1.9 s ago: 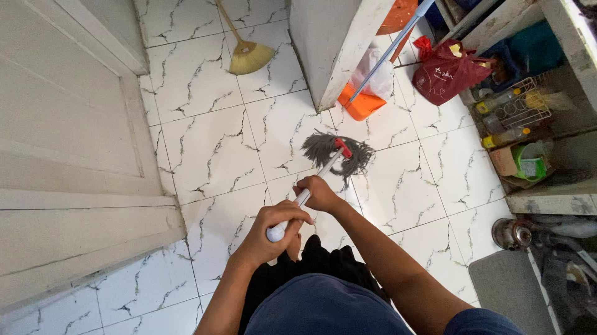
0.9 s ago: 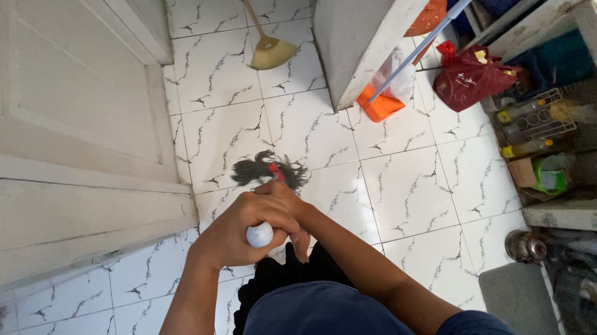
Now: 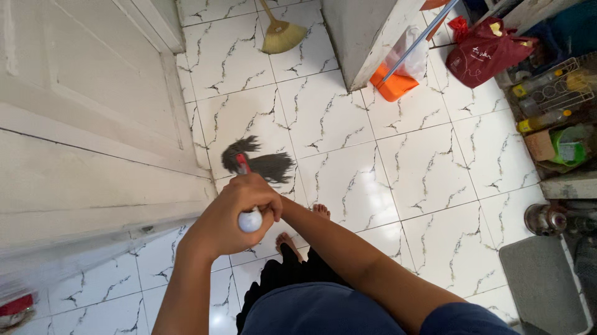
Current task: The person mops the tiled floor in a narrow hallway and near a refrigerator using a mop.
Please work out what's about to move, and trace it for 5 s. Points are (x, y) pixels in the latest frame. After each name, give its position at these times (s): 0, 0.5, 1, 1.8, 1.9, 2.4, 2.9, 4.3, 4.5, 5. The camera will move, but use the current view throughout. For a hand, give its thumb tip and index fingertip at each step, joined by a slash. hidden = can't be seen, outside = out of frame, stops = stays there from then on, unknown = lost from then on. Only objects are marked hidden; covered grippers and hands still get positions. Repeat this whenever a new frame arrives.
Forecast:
string mop with white handle: (243, 166) (305, 181) (347, 169) (292, 197) (322, 195) (339, 196) (231, 250) (248, 288) (295, 281) (408, 238)
left hand: (271, 214)/(273, 217) (276, 254)/(284, 258) (280, 233)/(286, 233) (290, 269)/(300, 272) (310, 266)/(317, 270) (270, 256)/(277, 256) (293, 295)/(301, 291) outside outside outside
right hand: (231, 199)/(240, 195) (268, 200)/(280, 208) (289, 205)/(297, 203) (265, 220)/(269, 217) (290, 212)/(299, 215) (281, 218)/(285, 215) (245, 258)/(245, 256) (246, 295)/(262, 290) (275, 289)/(291, 290) (346, 259)/(356, 264)

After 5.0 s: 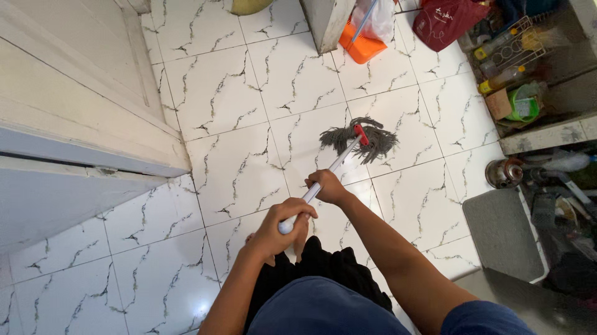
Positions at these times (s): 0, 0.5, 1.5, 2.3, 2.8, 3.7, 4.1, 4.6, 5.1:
string mop with white handle: (355, 141) (206, 191) (356, 167) (202, 280) (361, 210) (243, 256) (359, 206) (299, 270) (260, 301)
left hand: (308, 215)/(315, 215) (259, 229)/(260, 231) (303, 249)/(309, 246) outside (313, 310)/(320, 310) outside (336, 308)/(344, 310) outside outside
right hand: (305, 182)/(314, 186) (210, 219)/(223, 219) (301, 205)/(309, 208) (204, 290)/(215, 289) (309, 242)/(319, 244) (230, 275)/(246, 282) (316, 237)/(325, 240) (264, 291)/(268, 280) (272, 309)/(274, 301)

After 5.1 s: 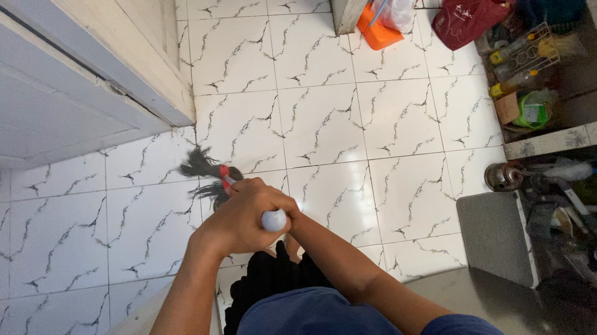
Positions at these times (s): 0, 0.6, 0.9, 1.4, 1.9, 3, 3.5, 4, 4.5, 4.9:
string mop with white handle: (226, 178) (372, 178) (274, 231) (164, 265) (342, 228) (274, 273) (377, 240) (224, 300) (309, 305) (388, 272)
left hand: (275, 229)/(284, 227) (312, 254)/(320, 254) (210, 317)/(216, 318) outside (309, 329)/(320, 334) outside (312, 332)/(318, 331) outside outside outside
right hand: (239, 208)/(243, 204) (314, 209)/(322, 213) (226, 242)/(240, 246) (186, 270)/(194, 264) (305, 245)/(314, 256) (255, 282)/(265, 286) (315, 260)/(321, 260) (219, 326)/(213, 313) (273, 305)/(278, 307) (324, 289)/(330, 291)

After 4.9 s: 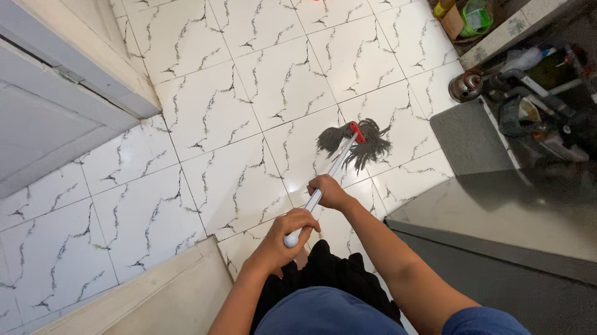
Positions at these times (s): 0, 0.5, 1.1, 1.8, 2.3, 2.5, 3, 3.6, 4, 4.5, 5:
string mop with white handle: (353, 140) (230, 256) (283, 243) (326, 232) (269, 262) (338, 236) (387, 194) (293, 253) (375, 205) (327, 290) outside
left hand: (312, 228)/(318, 230) (246, 329)/(248, 329) outside (307, 310)/(311, 312) (346, 320)/(353, 317) (364, 331)/(376, 334) (354, 283)/(363, 280) (375, 308)/(383, 306) (380, 311)/(392, 310) outside outside
right hand: (310, 193)/(315, 193) (220, 292)/(218, 280) (264, 259)/(278, 266) (280, 256)/(289, 252) (269, 271)/(275, 270) (305, 260)/(304, 254) (327, 228)/(337, 227) (295, 260)/(300, 266) (333, 235)/(345, 240) (273, 308)/(280, 295) outside

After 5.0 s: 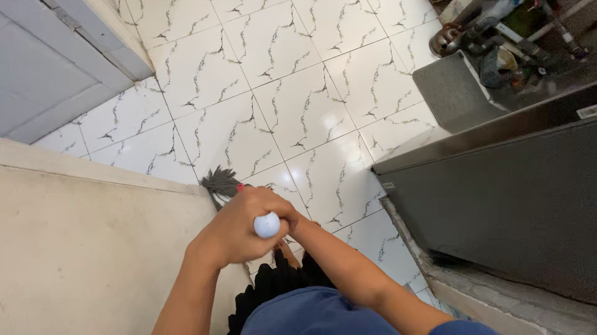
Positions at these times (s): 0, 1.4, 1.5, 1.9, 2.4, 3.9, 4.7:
string mop with white handle: (238, 187) (297, 179) (322, 165) (384, 124) (316, 200) (286, 279) (358, 199)
left hand: (281, 230)/(287, 228) (337, 228)/(337, 227) (342, 230)/(350, 229) (351, 193)/(356, 193) (361, 196)/(367, 202) (320, 319)/(327, 322) (334, 320)/(341, 316)
right hand: (245, 209)/(244, 209) (283, 218)/(291, 215) (293, 198)/(307, 203) (333, 175)/(342, 176) (287, 209)/(285, 206) (268, 271)/(269, 267) (315, 241)/(324, 243)

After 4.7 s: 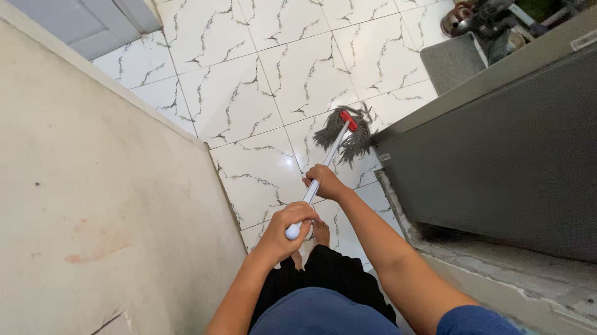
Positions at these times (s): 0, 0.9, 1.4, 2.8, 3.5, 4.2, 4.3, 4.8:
string mop with white handle: (345, 128) (318, 154) (357, 122) (344, 200) (353, 249) (328, 297) (321, 321) (396, 294)
left hand: (309, 222)/(316, 219) (338, 211)/(346, 209) (314, 185)/(319, 186) (305, 277)/(313, 280) outside outside outside outside
right hand: (302, 180)/(311, 183) (289, 184)/(295, 189) (304, 167)/(312, 170) (286, 227)/(299, 231) (314, 263)/(324, 269) (289, 305)/(290, 299) (308, 331)/(301, 321) (359, 301)/(371, 305)

